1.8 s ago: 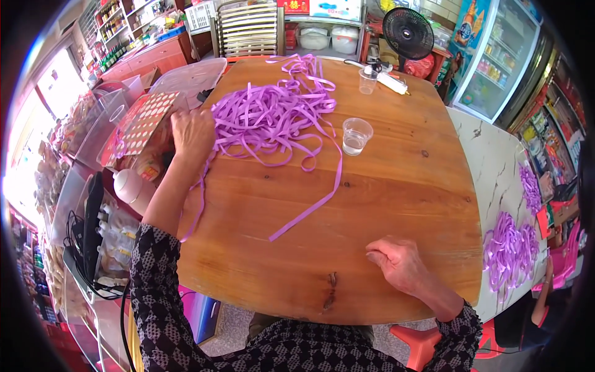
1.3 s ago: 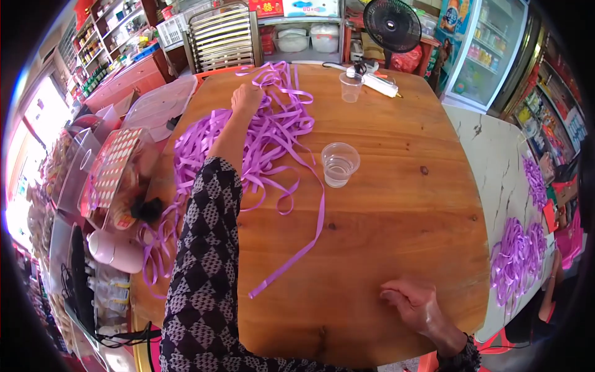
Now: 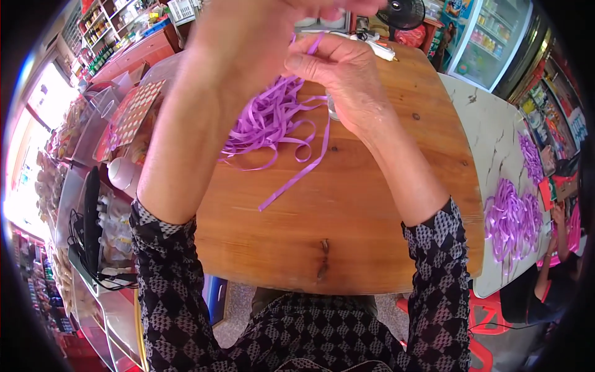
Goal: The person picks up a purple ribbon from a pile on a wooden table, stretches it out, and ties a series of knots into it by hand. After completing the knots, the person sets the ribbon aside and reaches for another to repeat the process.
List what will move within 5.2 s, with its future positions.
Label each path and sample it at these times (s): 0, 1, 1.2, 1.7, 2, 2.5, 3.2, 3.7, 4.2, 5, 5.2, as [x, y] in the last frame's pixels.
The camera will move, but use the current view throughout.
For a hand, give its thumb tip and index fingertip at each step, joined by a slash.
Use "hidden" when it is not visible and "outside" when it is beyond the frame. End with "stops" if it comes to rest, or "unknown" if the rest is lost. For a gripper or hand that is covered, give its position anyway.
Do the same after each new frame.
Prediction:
purple ribbon: [314, 45] [281, 227] [285, 230] [231, 241] [321, 259] [335, 268] [352, 248] [352, 253] [354, 255] stops
left hand: outside [194, 164]/[203, 163] [209, 185]/[219, 185] [324, 221]/[326, 217] [329, 222]/[332, 219] [342, 232]/[345, 231] [348, 252]/[346, 236] [351, 253]/[348, 247] [354, 257]/[354, 252] [345, 249]/[343, 254] [347, 249]/[344, 253]
right hand: [289, 67]/[286, 57] [410, 179]/[407, 176] [383, 180]/[383, 174] [345, 226]/[343, 219] [349, 238]/[352, 220] [355, 241]/[359, 230] [359, 255]/[363, 245] [366, 255]/[357, 253] [369, 259]/[364, 255] [364, 263]/[361, 259] [365, 261]/[360, 259]

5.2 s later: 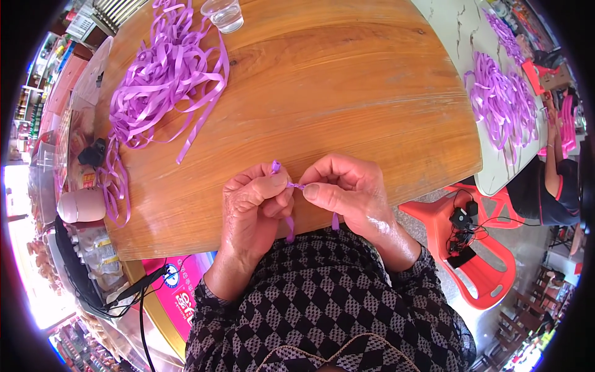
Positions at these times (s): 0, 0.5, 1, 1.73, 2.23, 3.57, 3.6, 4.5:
purple ribbon: [293, 185] [295, 183] [296, 183] [290, 224] [306, 182] [325, 184] [325, 184] [337, 183]
left hand: [278, 176]/[278, 182] [280, 179]/[293, 172] [285, 183]/[278, 174] [294, 193]/[290, 176] [314, 196]/[306, 180] [317, 193]/[317, 175] [317, 193]/[317, 175] [332, 194]/[332, 180]
right hand: [308, 186]/[304, 183] [318, 176]/[310, 183] [313, 180]/[306, 181] [327, 185]/[327, 178] [325, 187]/[326, 176] [337, 187]/[345, 173] [337, 187]/[344, 173] [345, 186]/[348, 178]

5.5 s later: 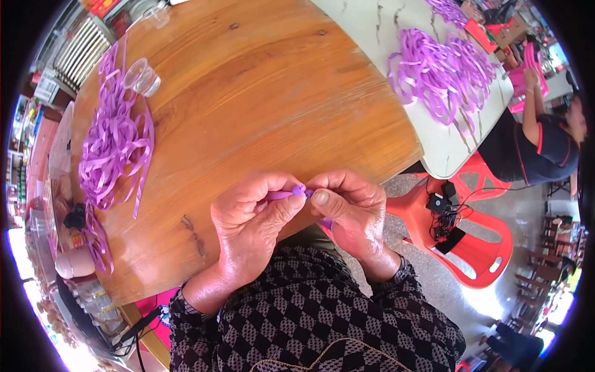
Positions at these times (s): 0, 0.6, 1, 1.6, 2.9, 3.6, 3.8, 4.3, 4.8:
purple ribbon: [297, 193] [394, 214] [413, 209] [421, 194] [416, 174] [423, 170] [422, 172] [394, 191] [329, 222]
left hand: [301, 197]/[296, 186] [420, 150]/[414, 155] [448, 146]/[442, 144] [441, 105]/[433, 115] [406, 90]/[406, 98] [407, 92]/[407, 99] [405, 84]/[404, 92] [383, 98]/[377, 103] [310, 132]/[324, 139]
right hand: [316, 194]/[314, 184] [431, 167]/[415, 171] [456, 162]/[444, 170] [467, 148]/[454, 151] [491, 103]/[487, 100] [471, 90]/[466, 90] [449, 97]/[440, 98] [390, 121]/[381, 117] [342, 144]/[335, 140]

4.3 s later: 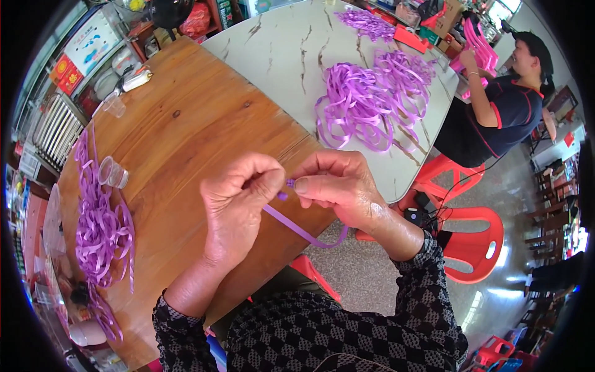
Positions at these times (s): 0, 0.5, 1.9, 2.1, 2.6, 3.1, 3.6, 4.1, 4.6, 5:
purple ribbon: [316, 243] [270, 277] [241, 287] [241, 287] [242, 285] [242, 286] [239, 288] [190, 263] [209, 313] [199, 303]
left hand: [283, 170]/[281, 174] [233, 214]/[251, 213] [212, 260]/[211, 257] [217, 260]/[211, 258] [219, 260]/[220, 260] [222, 264]/[216, 258] [210, 262]/[211, 262] [129, 250]/[138, 252] [183, 285]/[191, 286] [168, 279]/[174, 278]
right hand: [300, 183]/[295, 180] [263, 215]/[260, 212] [239, 248]/[235, 241] [232, 254]/[223, 250] [231, 258]/[228, 257] [235, 255]/[230, 250] [226, 268]/[225, 248] [230, 271]/[223, 257] [194, 280]/[184, 276] [183, 265]/[175, 263]

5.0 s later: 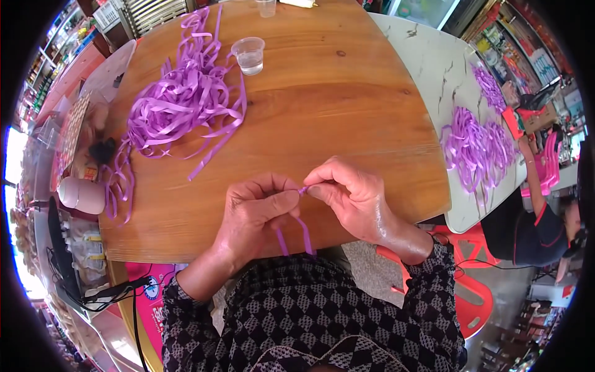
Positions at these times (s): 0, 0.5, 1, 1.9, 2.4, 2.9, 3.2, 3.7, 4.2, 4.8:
purple ribbon: [305, 232] [311, 238] [313, 236] [311, 234] [143, 42] [137, 67] [134, 81] [134, 81] hidden hidden
purple ribbon: hidden hidden hidden hidden hidden hidden hidden hidden [160, 74] [180, 57]
left hand: [294, 192]/[296, 194] [297, 196]/[299, 197] [297, 191]/[300, 194] [314, 205]/[312, 190] [148, 41]/[148, 28] [169, 47]/[173, 45] [182, 70]/[186, 67] [195, 48]/[196, 51] [159, 73]/[156, 74] [166, 41]/[183, 44]
right hand: [314, 186]/[312, 180] [319, 192]/[318, 183] [317, 195]/[314, 186] [322, 196]/[319, 188] [351, 153]/[349, 147] [361, 158]/[360, 156] [367, 165]/[364, 165] [374, 168]/[371, 169] [371, 162]/[369, 164] [352, 153]/[345, 145]

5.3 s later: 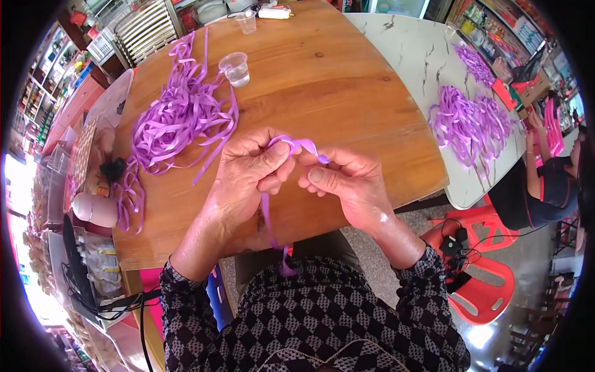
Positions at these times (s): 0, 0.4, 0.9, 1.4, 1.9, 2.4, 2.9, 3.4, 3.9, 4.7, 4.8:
purple ribbon: [267, 200] [274, 216] [300, 204] [278, 217] [300, 191] [319, 181] [304, 253] [339, 218] [326, 230] [319, 227] [317, 228]
left hand: [285, 145]/[293, 150] [285, 148]/[292, 156] [302, 169]/[305, 155] [294, 164]/[297, 165] [177, 107]/[193, 93] [128, 145]/[127, 141] [269, 142]/[280, 148] [324, 177]/[326, 182] [317, 176]/[320, 177] [312, 178]/[315, 178] [312, 180]/[314, 177]
right hand: [313, 174]/[306, 154] [303, 173]/[303, 152] [303, 174]/[297, 155] [332, 189]/[322, 176] [362, 217]/[357, 218] [441, 195]/[438, 190] [380, 201]/[379, 195] [343, 197]/[345, 179] [327, 195]/[330, 184] stops

